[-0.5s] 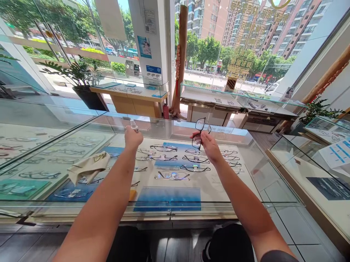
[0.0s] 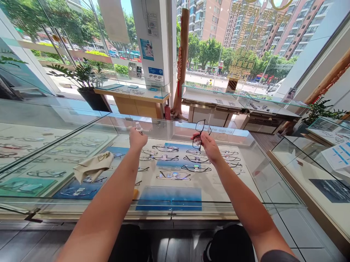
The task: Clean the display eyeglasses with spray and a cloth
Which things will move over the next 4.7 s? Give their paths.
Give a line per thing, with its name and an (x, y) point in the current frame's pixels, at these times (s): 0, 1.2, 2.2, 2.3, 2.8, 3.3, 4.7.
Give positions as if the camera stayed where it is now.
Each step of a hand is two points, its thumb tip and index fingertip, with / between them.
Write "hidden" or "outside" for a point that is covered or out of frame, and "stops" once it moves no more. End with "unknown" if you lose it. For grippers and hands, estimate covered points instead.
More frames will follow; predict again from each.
beige cleaning cloth: (93, 167) (107, 161) (91, 165) (94, 157) (165, 131) (180, 134) (180, 145)
black-framed eyeglasses: (199, 135) (200, 135) (199, 136) (199, 135) (199, 135) (194, 141) (187, 147)
left hand: (147, 135)/(137, 128) (112, 156)/(107, 157) (88, 144)/(89, 153) (84, 137)/(90, 145) (157, 119)/(161, 120) (174, 126)/(182, 126) (183, 135)/(181, 134)
right hand: (202, 134)/(193, 136) (202, 135)/(195, 137) (201, 135)/(193, 137) (201, 135)/(193, 137) (201, 135)/(193, 137) (195, 141)/(187, 146) (188, 148)/(180, 153)

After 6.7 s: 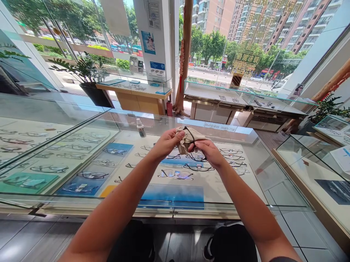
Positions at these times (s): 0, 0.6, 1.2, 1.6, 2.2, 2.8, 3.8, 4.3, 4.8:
beige cleaning cloth: (189, 139) (190, 137) (184, 134) (194, 128) (184, 135) (189, 136) (186, 136) (187, 139) (194, 147)
black-framed eyeglasses: (193, 144) (193, 144) (193, 141) (198, 144) (191, 143) (190, 144) (187, 147) (203, 133) (201, 134)
left hand: (186, 133)/(187, 138) (187, 132)/(188, 136) (177, 123)/(183, 125) (194, 145)/(201, 133) (187, 134)/(185, 131) (192, 140)/(191, 131) (190, 131)/(184, 139) (187, 130)/(186, 130) (200, 146)/(202, 139)
right hand: (193, 143)/(188, 151) (193, 142)/(187, 150) (195, 140)/(188, 146) (199, 137)/(194, 144) (190, 144)/(187, 152) (189, 143)/(188, 153) (186, 146)/(180, 154) (206, 132)/(197, 137) (202, 133)/(193, 136)

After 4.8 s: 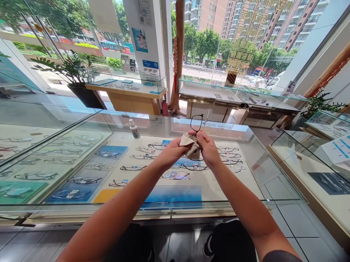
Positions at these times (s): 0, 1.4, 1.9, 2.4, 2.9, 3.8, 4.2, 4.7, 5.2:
beige cleaning cloth: (190, 146) (189, 145) (190, 145) (191, 144) (190, 144) (189, 145) (185, 141) (190, 136) (197, 143)
black-framed eyeglasses: (196, 133) (196, 132) (196, 134) (197, 134) (195, 136) (194, 135) (205, 128) (203, 130) (212, 127)
left hand: (195, 146)/(197, 138) (196, 145)/(197, 142) (196, 140)/(194, 136) (193, 138)/(194, 143) (194, 139)/(193, 139) (189, 134)/(195, 138) (183, 130)/(188, 134) (189, 135)/(194, 130) (196, 147)/(205, 140)
right hand: (197, 132)/(188, 135) (195, 135)/(187, 131) (195, 136)/(184, 134) (197, 134)/(186, 135) (194, 136)/(184, 136) (193, 137)/(186, 135) (207, 129)/(201, 129) (202, 130)/(196, 130) (213, 126)/(207, 124)

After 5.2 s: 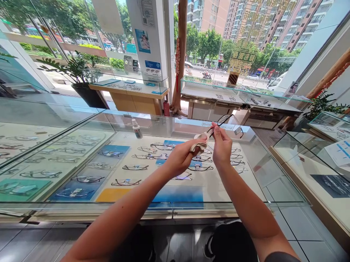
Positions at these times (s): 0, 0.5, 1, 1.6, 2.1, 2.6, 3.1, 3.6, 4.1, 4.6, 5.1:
beige cleaning cloth: (199, 143) (136, 129) (125, 140) (113, 153) stops
black-framed eyeglasses: (214, 127) (215, 126) (212, 128) (202, 138) (200, 146) (198, 138) (205, 75) (203, 86) stops
left hand: (198, 147)/(207, 140) (127, 110)/(142, 119) (132, 116)/(111, 115) (188, 139)/(179, 117) (195, 149)/(190, 129) (192, 142)/(182, 125) (199, 88)/(173, 65) (198, 96)/(175, 74) (200, 98)/(176, 76) (198, 97)/(181, 78) (197, 96)/(182, 80)
right hand: (215, 127)/(209, 125) (216, 126)/(209, 125) (214, 128)/(207, 129) (204, 136)/(198, 144) (202, 143)/(199, 154) (208, 138)/(203, 127) (216, 97)/(228, 73) (216, 101)/(225, 82) (216, 103)/(222, 86) (219, 101)/(228, 87) (220, 100)/(226, 86)

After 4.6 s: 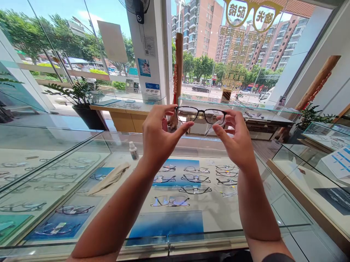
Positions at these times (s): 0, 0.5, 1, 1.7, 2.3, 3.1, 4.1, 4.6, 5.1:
black-framed eyeglasses: (201, 115) (199, 115) (199, 116) (199, 117) (198, 116) (196, 117) (196, 116) (193, 140) (179, 204)
left hand: (194, 123)/(178, 108) (193, 122)/(179, 108) (192, 123)/(182, 112) (195, 126)/(179, 114) (193, 125)/(180, 107) (192, 123)/(177, 106) (191, 123)/(175, 104) (187, 146)/(168, 127) (172, 211)/(153, 188)
right hand: (213, 126)/(221, 112) (214, 125)/(219, 112) (215, 125)/(218, 112) (215, 125)/(216, 113) (213, 126)/(215, 115) (211, 128)/(211, 116) (217, 133)/(218, 139) (223, 137)/(213, 132) (211, 202)/(198, 193)

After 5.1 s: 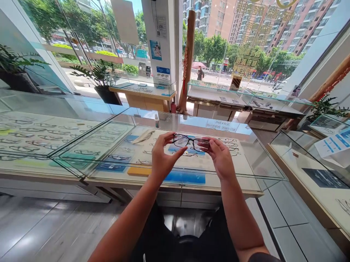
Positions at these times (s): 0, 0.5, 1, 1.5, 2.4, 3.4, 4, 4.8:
black-framed eyeglasses: (191, 143) (179, 176) (178, 180) (178, 175) (178, 147) stops
dark thin-framed eyeglasses: hidden (178, 140) (178, 140) (178, 140) hidden hidden (179, 137) (191, 118)
left hand: (186, 147)/(175, 134) (174, 176)/(168, 159) (174, 181)/(170, 163) (176, 178)/(169, 158) (176, 151)/(174, 152) (173, 147)/(173, 148) (176, 141)/(175, 141) (193, 118)/(189, 121)
right hand: (209, 140)/(202, 139) (185, 172)/(184, 171) (182, 176)/(182, 178) (182, 174)/(183, 175) (197, 166)/(197, 169) (212, 161)/(221, 170) (212, 161)/(222, 170) (205, 131)/(210, 139)

